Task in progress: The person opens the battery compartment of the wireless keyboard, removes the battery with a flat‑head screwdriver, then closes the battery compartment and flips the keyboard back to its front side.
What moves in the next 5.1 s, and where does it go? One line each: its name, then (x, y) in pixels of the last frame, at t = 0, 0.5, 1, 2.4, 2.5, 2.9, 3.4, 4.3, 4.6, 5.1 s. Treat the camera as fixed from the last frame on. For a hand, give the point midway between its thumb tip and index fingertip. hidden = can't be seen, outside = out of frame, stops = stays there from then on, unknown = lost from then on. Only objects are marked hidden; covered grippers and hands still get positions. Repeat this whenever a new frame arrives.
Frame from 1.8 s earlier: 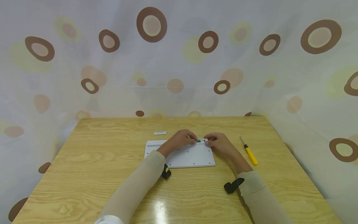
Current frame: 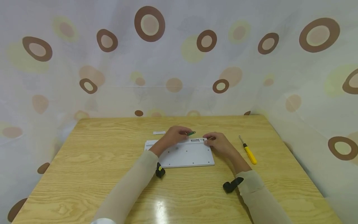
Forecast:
small white battery cover: (159, 133) (159, 133) hidden (161, 132) (161, 132) (161, 133) (167, 132) (195, 136) (199, 138) (198, 140)
left hand: (194, 134) (190, 131) (188, 132) (167, 128) (166, 129) (166, 131) (172, 131) (198, 135) (202, 136) (202, 138)

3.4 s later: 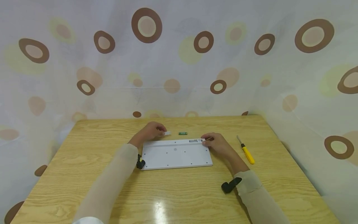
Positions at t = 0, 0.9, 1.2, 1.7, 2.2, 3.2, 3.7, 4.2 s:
small white battery cover: (165, 133) (193, 137) (196, 139) (196, 140) (196, 141) (196, 141) hidden hidden
left hand: (170, 132) (196, 135) (200, 137) (200, 138) (200, 139) (201, 139) (208, 140) (209, 140)
right hand: (205, 139) (205, 139) (206, 139) (205, 139) (205, 139) (206, 139) (211, 149) (212, 157)

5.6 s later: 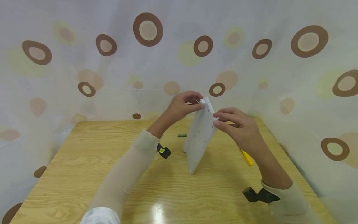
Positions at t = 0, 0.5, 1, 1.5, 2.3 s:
white wireless keyboard: (199, 137) (200, 136) (186, 138) (171, 142) (175, 151)
left hand: (207, 103) (201, 103) (181, 112) (152, 121) (147, 145)
right hand: (217, 119) (210, 119) (191, 133) (188, 149) (194, 151)

